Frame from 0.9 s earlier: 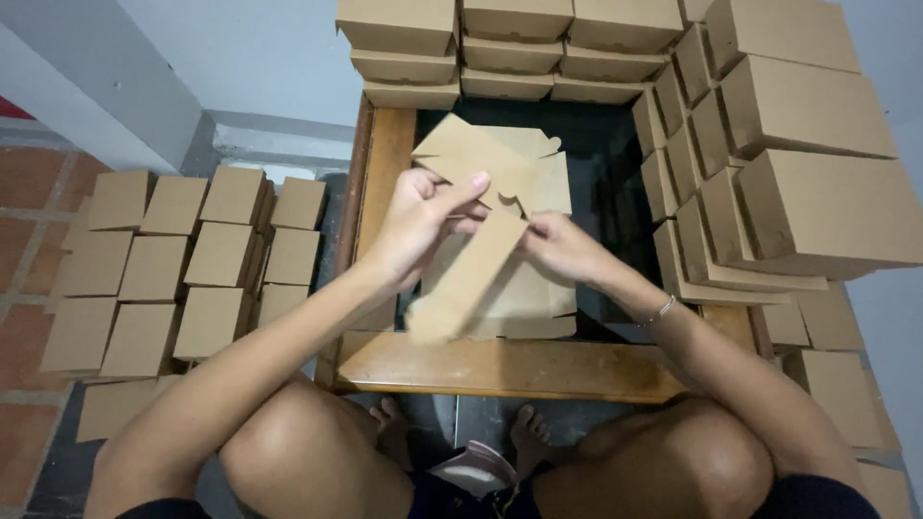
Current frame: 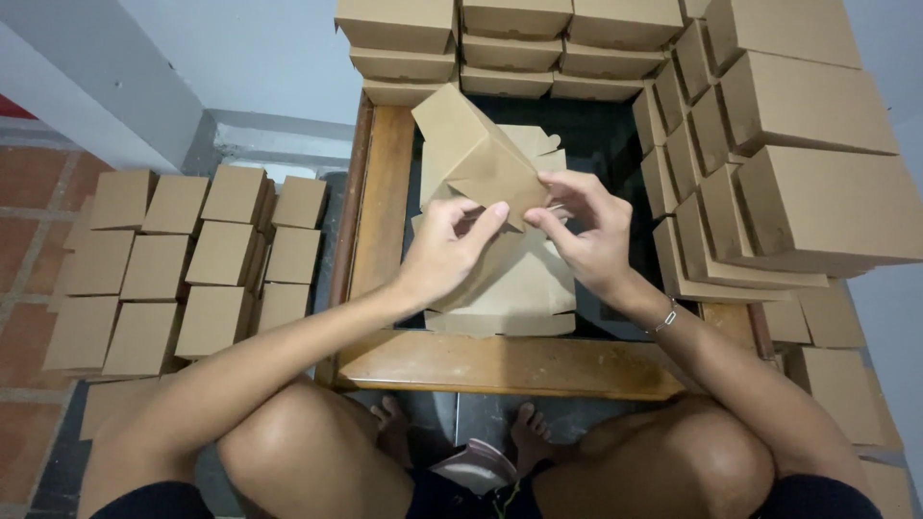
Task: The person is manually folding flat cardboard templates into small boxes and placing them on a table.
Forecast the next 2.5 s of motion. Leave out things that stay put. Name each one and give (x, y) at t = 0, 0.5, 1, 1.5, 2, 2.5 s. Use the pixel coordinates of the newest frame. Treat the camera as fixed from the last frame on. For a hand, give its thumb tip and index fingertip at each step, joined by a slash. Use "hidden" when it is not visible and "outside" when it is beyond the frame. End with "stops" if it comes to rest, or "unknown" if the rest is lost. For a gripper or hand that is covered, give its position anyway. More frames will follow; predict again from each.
partly folded brown cardboard box: (483, 176) (479, 176) (484, 177) (480, 177) (493, 175) (490, 201)
left hand: (512, 202)/(512, 233) (512, 208)/(518, 211) (510, 208)/(513, 207) (514, 207)/(517, 211) (526, 214)/(530, 217) (503, 200)/(512, 189)
right hand: (530, 207)/(544, 172) (521, 203)/(536, 185) (524, 195)/(543, 189) (530, 192)/(548, 186) (564, 177)/(561, 198) (548, 201)/(554, 228)

